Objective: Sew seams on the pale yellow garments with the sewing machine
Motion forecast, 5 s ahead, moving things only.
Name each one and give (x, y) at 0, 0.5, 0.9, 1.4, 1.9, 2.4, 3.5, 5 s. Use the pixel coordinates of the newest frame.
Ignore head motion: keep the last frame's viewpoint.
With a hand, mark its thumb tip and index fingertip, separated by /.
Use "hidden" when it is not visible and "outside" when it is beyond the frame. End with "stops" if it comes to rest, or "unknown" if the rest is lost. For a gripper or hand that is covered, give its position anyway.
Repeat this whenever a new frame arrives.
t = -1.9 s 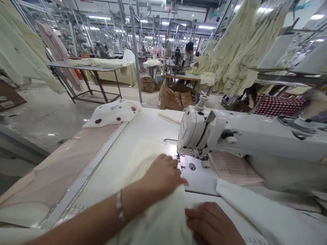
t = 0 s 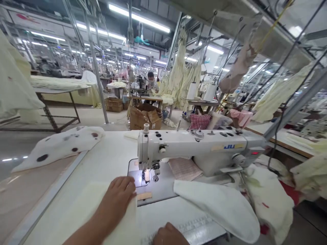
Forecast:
pale yellow printed garment: (100, 214) (145, 221) (118, 233) (92, 244) (85, 240) (85, 244) outside (101, 199)
right hand: (139, 244)/outside (157, 206)/(156, 205) unknown

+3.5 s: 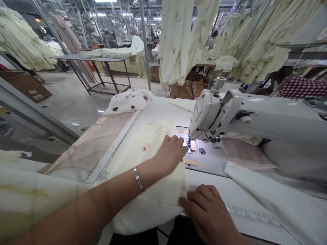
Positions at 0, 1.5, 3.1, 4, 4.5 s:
pale yellow printed garment: (148, 178) (154, 149) (150, 140) (126, 149) (128, 150)
left hand: (181, 156)/(181, 157) (187, 166)/(191, 165) (157, 157)/(163, 143) (178, 154)/(175, 155) (180, 162)/(181, 155)
right hand: (191, 203)/(181, 203) (198, 175)/(190, 172) (179, 179)/(189, 181) (179, 179)/(179, 165) (196, 158)/(193, 159)

